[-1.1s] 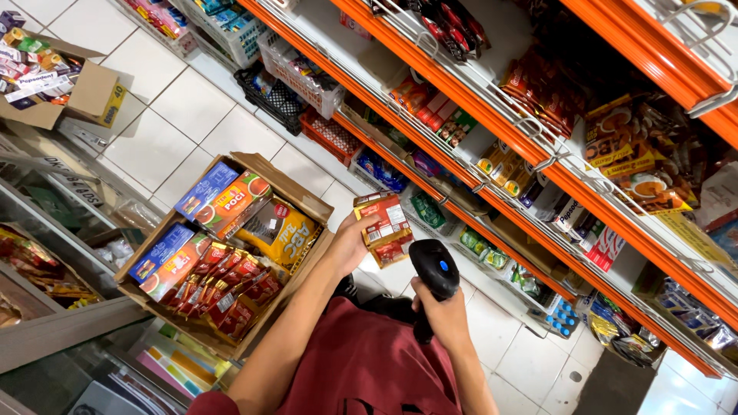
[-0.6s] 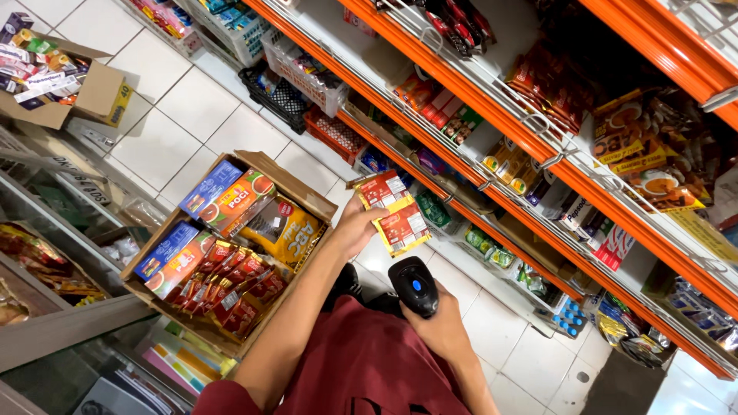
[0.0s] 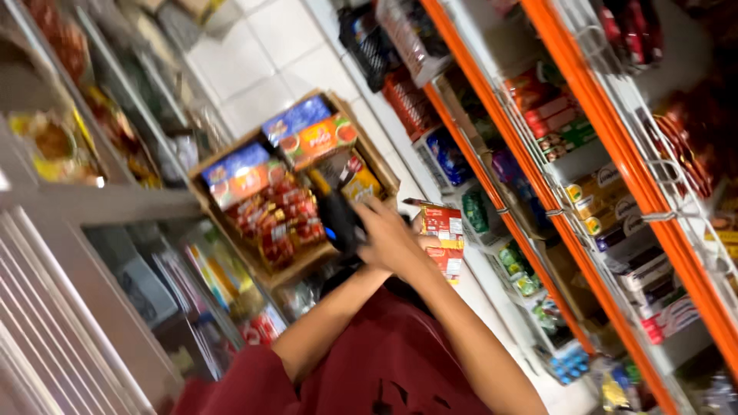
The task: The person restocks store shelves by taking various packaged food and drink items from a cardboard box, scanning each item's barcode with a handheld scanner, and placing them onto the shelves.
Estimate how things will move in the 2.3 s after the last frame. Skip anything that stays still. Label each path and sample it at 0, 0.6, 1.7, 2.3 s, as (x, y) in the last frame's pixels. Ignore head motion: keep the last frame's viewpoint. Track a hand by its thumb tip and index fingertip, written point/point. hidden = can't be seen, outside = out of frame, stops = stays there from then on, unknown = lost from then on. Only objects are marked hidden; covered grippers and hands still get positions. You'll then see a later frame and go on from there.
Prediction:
strip of red and yellow coffee sachets: (442, 240) (419, 244) (475, 256) (476, 271)
black handheld barcode scanner: (341, 226) (300, 239) hidden hidden
left hand: (431, 242)/(434, 218) (423, 242)/(422, 225) (465, 249)/(464, 248) (484, 244)/(486, 250)
right hand: (356, 242)/(349, 204) (333, 228)/(328, 210) (513, 266)/(523, 251) (484, 278)/(499, 259)

